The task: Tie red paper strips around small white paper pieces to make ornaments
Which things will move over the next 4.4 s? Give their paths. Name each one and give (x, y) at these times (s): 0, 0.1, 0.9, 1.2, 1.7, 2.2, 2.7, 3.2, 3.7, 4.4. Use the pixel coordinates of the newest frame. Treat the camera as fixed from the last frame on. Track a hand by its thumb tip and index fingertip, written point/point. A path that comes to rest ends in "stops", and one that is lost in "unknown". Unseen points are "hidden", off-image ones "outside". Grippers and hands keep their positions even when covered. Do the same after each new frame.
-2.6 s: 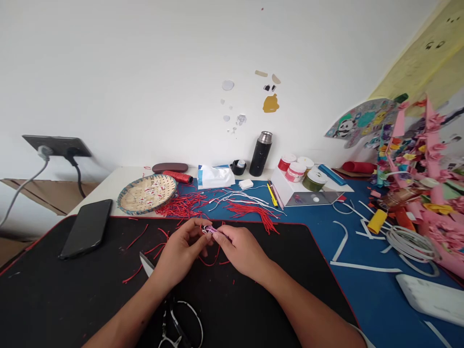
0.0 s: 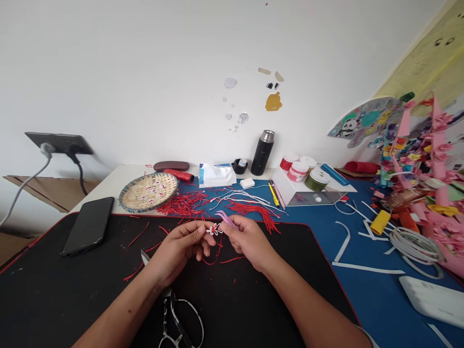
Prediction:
left hand: (209, 227)/(214, 229) (209, 229)/(214, 228) (212, 232)/(212, 229) (209, 227)/(210, 227) (215, 231)/(211, 229) (216, 233)/(214, 230) (216, 232)/(213, 231) (216, 231)/(212, 229) (214, 229)/(214, 227) (218, 234)/(217, 235)

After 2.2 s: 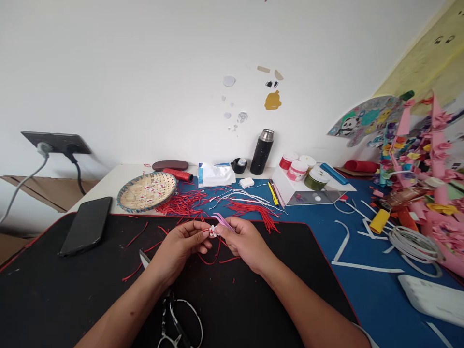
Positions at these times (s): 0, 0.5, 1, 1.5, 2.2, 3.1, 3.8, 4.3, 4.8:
left hand: (215, 233)/(213, 229) (214, 232)/(212, 231) (215, 231)/(210, 229) (212, 229)/(213, 227) (217, 234)/(216, 235) (209, 226)/(216, 228) (210, 229)/(216, 226) (208, 225)/(211, 227) (212, 236)/(216, 232)

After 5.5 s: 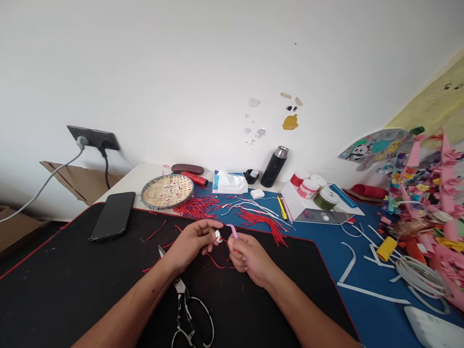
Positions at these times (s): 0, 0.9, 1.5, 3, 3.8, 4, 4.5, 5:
pink curved tweezers: (234, 232) (242, 226) (239, 235) (241, 232) (240, 225) (236, 226) (234, 229) (233, 230)
small looped white paper ornament: (218, 236) (220, 232) (224, 239) (227, 236) (219, 226) (219, 226) (222, 229) (222, 230)
thin red paper strip: (223, 240) (227, 235) (225, 237) (230, 235) (227, 229) (225, 231) stops
left hand: (222, 235)/(224, 228) (219, 229)/(217, 217) (224, 236)/(223, 224) (231, 237)/(226, 241) (220, 226)/(218, 230) (221, 226)/(217, 231) stops
right hand: (227, 241)/(236, 250) (235, 229)/(232, 236) (229, 237)/(231, 241) (231, 233)/(231, 240) (238, 226)/(232, 229) (235, 227)/(228, 233) (232, 230)/(226, 237) (231, 232)/(226, 239)

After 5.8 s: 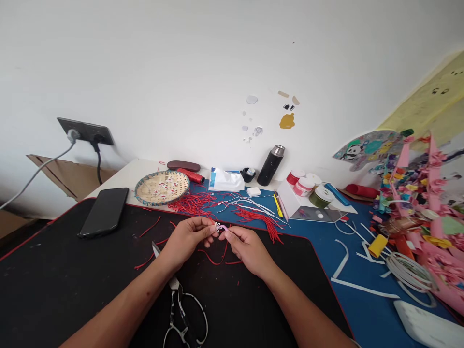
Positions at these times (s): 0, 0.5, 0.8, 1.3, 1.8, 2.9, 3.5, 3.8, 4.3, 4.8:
pink curved tweezers: (226, 230) (225, 232) (224, 233) (223, 235) (223, 235) (237, 230) stops
small looped white paper ornament: (218, 228) (218, 230) (218, 230) (217, 231) (217, 232) (222, 233) (223, 236) stops
left hand: (220, 228)/(217, 230) (221, 228)/(217, 231) (222, 229)/(217, 231) (221, 230)/(217, 233) (222, 231)/(216, 233) (226, 233)/(220, 234) (227, 236)/(221, 237) (229, 236)/(224, 234) (224, 229)/(218, 236) (229, 239)/(221, 240)

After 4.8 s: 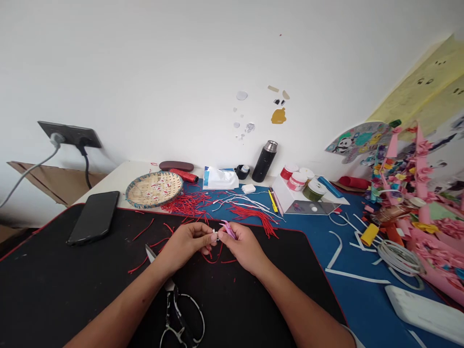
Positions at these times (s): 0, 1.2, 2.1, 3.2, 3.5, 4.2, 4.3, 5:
pink curved tweezers: (230, 230) (230, 229) (236, 222) (229, 228) stops
left hand: (222, 237)/(216, 238) (223, 237)/(216, 244) (223, 234)/(216, 239) (223, 238)/(219, 243) (224, 240)/(218, 243) (218, 228)/(213, 231) stops
right hand: (218, 232)/(221, 238) (217, 231)/(220, 236) (225, 223)/(228, 231) (218, 229)/(221, 236) stops

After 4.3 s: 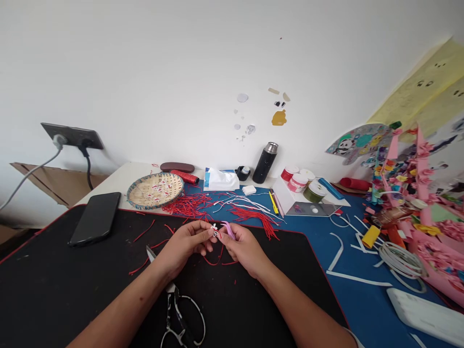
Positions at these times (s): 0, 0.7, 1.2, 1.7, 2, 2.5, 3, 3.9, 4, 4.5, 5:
pink curved tweezers: (230, 230) (230, 230) (231, 230) (230, 230) (230, 230) (232, 229) (231, 230) (236, 225) (238, 224) (232, 230) (233, 229)
right hand: (217, 232)/(220, 238) (217, 232)/(221, 239) (217, 233)/(220, 235) (217, 232)/(221, 234) (219, 231)/(221, 237) (219, 230)/(223, 238) (219, 232)/(221, 239) (224, 225)/(226, 233) (226, 223)/(228, 231) (220, 232)/(222, 239) (221, 230)/(223, 238)

